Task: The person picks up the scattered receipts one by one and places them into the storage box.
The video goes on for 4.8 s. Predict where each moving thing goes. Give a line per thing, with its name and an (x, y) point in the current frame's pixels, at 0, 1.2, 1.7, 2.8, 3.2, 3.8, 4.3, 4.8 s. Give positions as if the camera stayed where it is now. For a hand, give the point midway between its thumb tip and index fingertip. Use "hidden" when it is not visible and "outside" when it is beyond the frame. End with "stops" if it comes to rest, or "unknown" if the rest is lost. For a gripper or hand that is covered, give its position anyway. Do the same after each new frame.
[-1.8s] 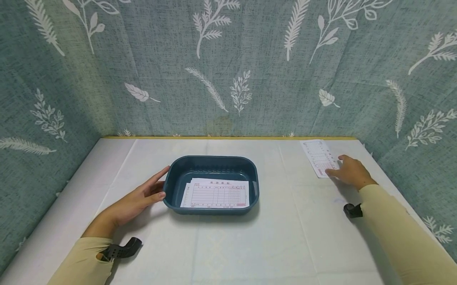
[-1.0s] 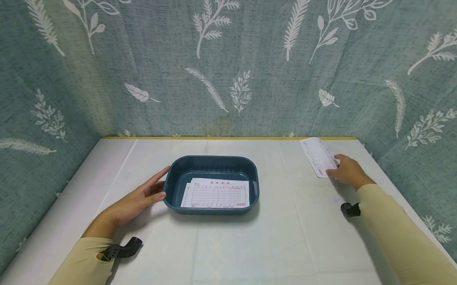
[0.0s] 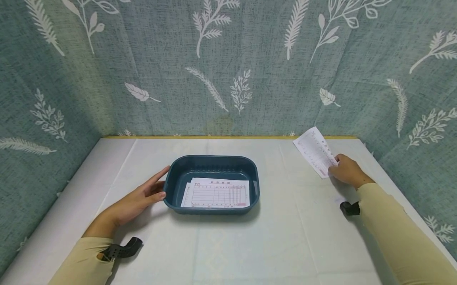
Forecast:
white paper receipt: (316, 152) (314, 153) (314, 149) (292, 147) (287, 149) (277, 151) (265, 151) (250, 152)
right hand: (327, 166) (325, 160) (326, 158) (309, 156) (303, 158) (294, 159) (283, 159) (268, 160)

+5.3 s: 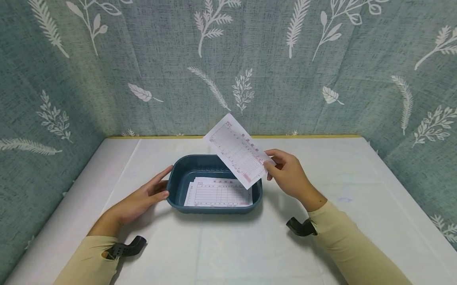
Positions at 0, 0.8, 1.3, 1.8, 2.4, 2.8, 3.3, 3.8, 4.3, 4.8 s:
white paper receipt: (238, 150) (223, 159) (221, 170) (224, 181) (225, 183) (225, 182) (221, 181) stops
right hand: (256, 159) (243, 164) (242, 169) (240, 175) stops

